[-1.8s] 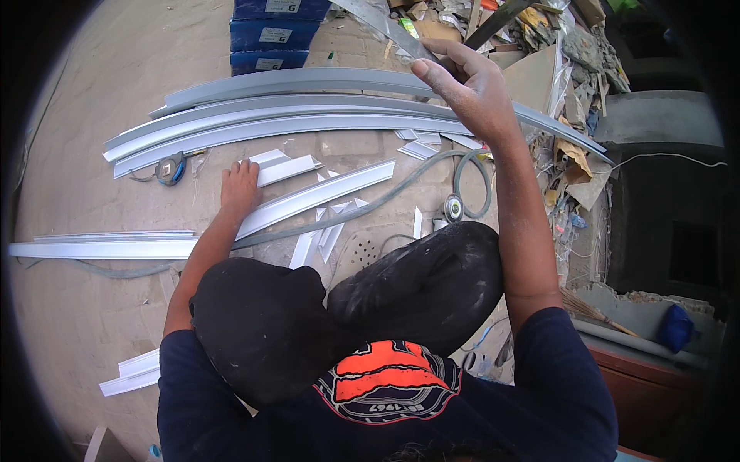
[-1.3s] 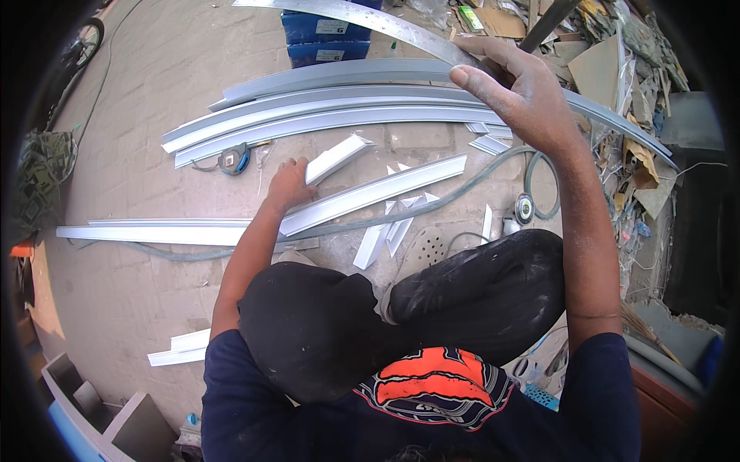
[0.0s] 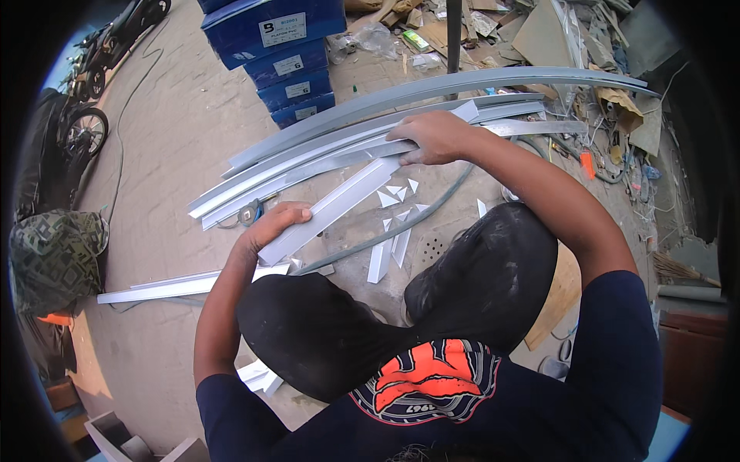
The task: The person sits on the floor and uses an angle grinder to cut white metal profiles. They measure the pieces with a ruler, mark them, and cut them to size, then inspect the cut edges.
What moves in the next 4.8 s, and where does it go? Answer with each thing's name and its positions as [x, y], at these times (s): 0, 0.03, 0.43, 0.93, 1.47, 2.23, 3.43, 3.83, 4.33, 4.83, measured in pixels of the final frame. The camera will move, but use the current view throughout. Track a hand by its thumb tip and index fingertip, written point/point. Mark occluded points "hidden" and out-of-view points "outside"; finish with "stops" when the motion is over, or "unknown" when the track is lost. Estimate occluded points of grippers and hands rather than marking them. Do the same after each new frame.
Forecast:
steel ruler: [422, 143] [420, 143] [419, 134] [390, 96] [405, 94] [456, 138] [494, 163] [462, 146] [464, 145] [465, 136]
white mitred metal profile: [370, 177] [368, 180] [351, 175] [300, 89] [328, 97] [381, 123] [416, 128] [412, 130] [415, 131] [428, 116]
short white metal profile: hidden hidden [330, 221] [368, 251] stops
left hand: [311, 216]/[320, 222] [308, 215]/[316, 220] [294, 204]/[302, 214] [155, 107]/[175, 86] [121, 116]/[168, 47] [164, 63]/[168, 58] [220, 50]/[229, 48] [217, 50]/[217, 53] [264, 45]/[245, 41] [286, 28]/[257, 18]
right hand: [403, 161]/[394, 142] [404, 163]/[400, 145] [405, 158]/[406, 131] [373, 120]/[386, 88] [397, 111]/[415, 88] [379, 132]/[401, 102] [409, 138]/[425, 113] [413, 142]/[429, 116] [480, 175]/[488, 135] [485, 174]/[487, 130]

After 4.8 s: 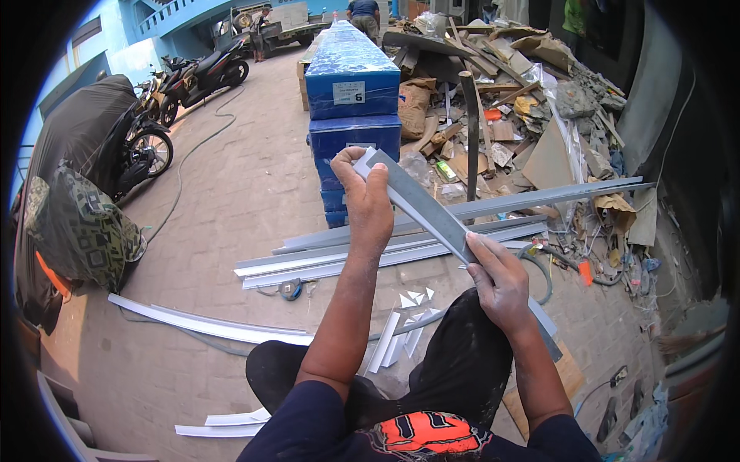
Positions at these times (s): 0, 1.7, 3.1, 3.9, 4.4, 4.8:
steel ruler: [460, 240] [465, 256] [466, 264] [465, 263] [466, 263] [472, 260]
white mitred metal profile: [445, 236] [462, 246] stops
dark green pencil: hidden [607, 335] [480, 236] [480, 236] [482, 235] [470, 241]
left hand: [377, 166]/[360, 152] [358, 182]/[349, 172] [362, 187]/[354, 179] stops
right hand: [474, 266]/[474, 237] [560, 303]/[568, 268] [474, 239]/[475, 236] [475, 239]/[476, 235] [478, 239]/[476, 233] [468, 270]/[473, 251]

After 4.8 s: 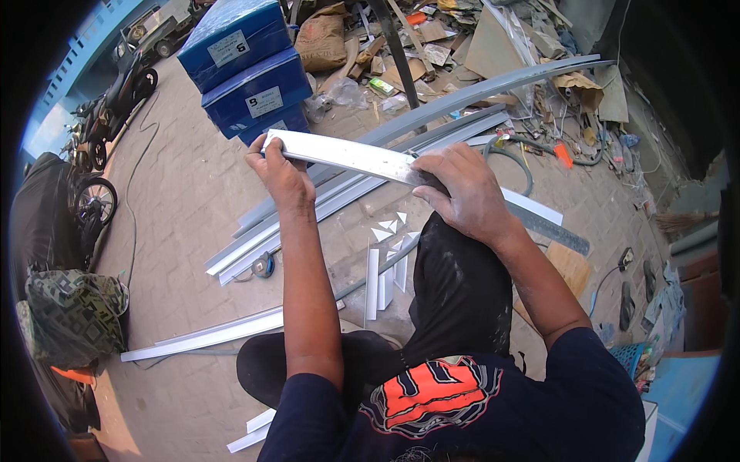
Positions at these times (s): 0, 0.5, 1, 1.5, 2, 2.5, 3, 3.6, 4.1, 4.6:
steel ruler: [425, 177] [422, 176] [411, 174] [411, 174] [419, 174] [399, 167] [343, 244] stops
white mitred metal profile: [414, 167] [413, 167] [404, 166] [405, 165] [410, 164] [382, 178] [359, 233] [268, 236] [233, 227] [234, 213]
dark green pencil: [416, 155] [425, 148] [403, 137] [404, 138] [417, 145] [412, 141] [395, 183] [337, 302] hidden hidden
metal try square: hidden hidden hidden hidden hidden [312, 319] [312, 319] [312, 319] [295, 314] [281, 192]
left hand: [274, 139]/[262, 134] [275, 138]/[263, 133] [275, 137]/[264, 133] [275, 136]/[264, 132] [275, 139]/[264, 135] [326, 148]/[304, 141] [312, 262]/[294, 270] [256, 259]/[274, 282] [224, 264]/[251, 284] [222, 239]/[241, 231]
right hand: [424, 189]/[423, 166] [423, 163]/[420, 144] [397, 141]/[397, 137] [398, 142]/[396, 139] [412, 145]/[410, 133] [421, 182]/[405, 153] [398, 200]/[395, 190] [358, 309]/[344, 304] [326, 290]/[314, 290] [363, 181]/[345, 163]

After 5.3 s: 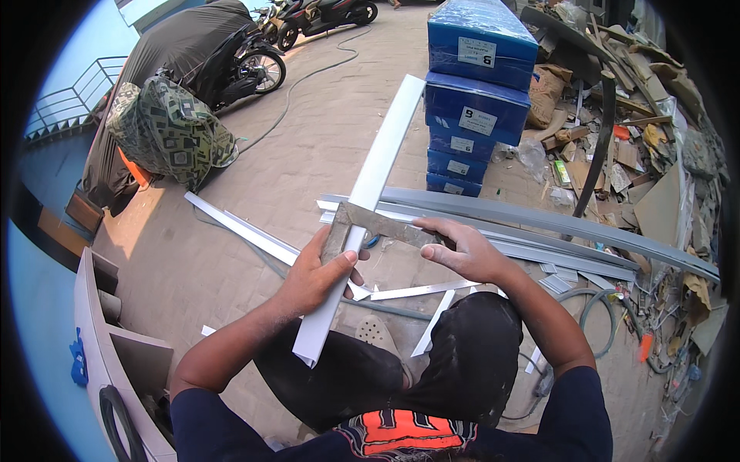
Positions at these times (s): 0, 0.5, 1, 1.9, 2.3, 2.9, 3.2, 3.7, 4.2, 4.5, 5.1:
white mitred metal profile: [363, 208] [464, 198] [524, 253] [535, 264] [533, 263] [536, 267] [541, 276] [541, 273] [537, 275] [537, 278] [538, 282]
dark green pencil: hidden hidden hidden hidden hidden hidden hidden [547, 280] [540, 302] [545, 318] [559, 255]
metal try square: [382, 225] [448, 285] [505, 299] [516, 303] [517, 301] [519, 306] [521, 313] [524, 315] [524, 315] [522, 316] [431, 202]
left hand: [356, 252]/[352, 230] [404, 314]/[404, 279] [464, 280]/[458, 272] [485, 271]/[472, 257] [487, 268]/[475, 255] [490, 273]/[478, 258] [495, 277]/[484, 262] [497, 277]/[485, 262] [498, 278]/[484, 264] [497, 276]/[483, 261] [375, 201]/[369, 204]
right hand: [427, 247]/[423, 220] [500, 192]/[468, 174] [564, 233]/[550, 223] [591, 243]/[578, 236] [585, 248]/[577, 239] [586, 256]/[582, 245] [616, 283]/[619, 263] [544, 290]/[548, 277] [538, 299]/[537, 293] [544, 310]/[545, 300] [554, 300]/[552, 272]

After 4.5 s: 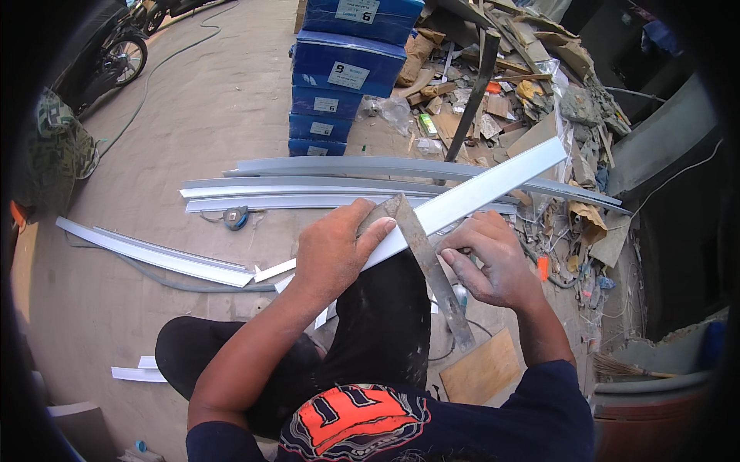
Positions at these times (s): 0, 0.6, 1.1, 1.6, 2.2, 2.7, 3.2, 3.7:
white mitred metal profile: [430, 216] [427, 220] [406, 242] [406, 240] [406, 250] stops
dark green pencil: [453, 251] [447, 192] [423, 217] [426, 213] [423, 244] [392, 230] [426, 205] hidden
metal try square: [427, 254] [324, 152] [355, 257] [352, 251] [365, 253] [366, 237] [363, 236] [244, 205]
left hand: [389, 222]/[369, 211] [253, 155]/[244, 164] [342, 268]/[350, 245] [345, 265]/[358, 243] [336, 294]/[369, 269] [337, 289]/[373, 261] [338, 286]/[366, 259] [209, 222]/[215, 218]
right hand: [450, 243]/[449, 234] [451, 236]/[444, 209] [426, 252]/[423, 234] [430, 249]/[426, 228] [423, 254]/[410, 234] [391, 238]/[389, 231] [421, 261]/[423, 224] [396, 251]/[401, 244]

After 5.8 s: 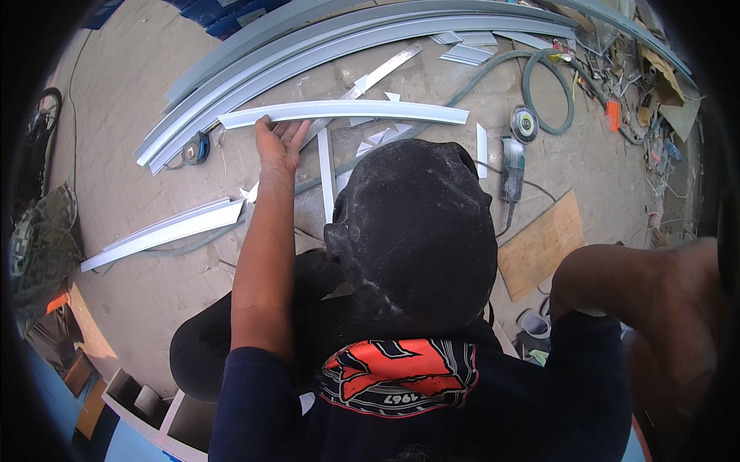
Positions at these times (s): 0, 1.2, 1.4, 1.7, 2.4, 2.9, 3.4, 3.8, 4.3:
white mitred metal profile: [345, 109] [367, 95] [365, 105] [365, 105] [374, 97] [370, 112] [374, 106] stops
teal angle grinder: [513, 162] [467, 115] [448, 91] [411, 89] [388, 85] [373, 86] [353, 83] stops
left hand: [266, 116]/[277, 116] [287, 104]/[293, 109] [352, 137]/[338, 121] [412, 167]/[404, 146] [307, 86]/[297, 106] [293, 100]/[300, 112] stops
right hand: [697, 175]/[682, 112] [402, 136]/[422, 111] [389, 105]/[396, 88] [421, 87]/[408, 100] [413, 109]/[421, 101] [396, 115]/[412, 87] [378, 111]/[393, 87] stops

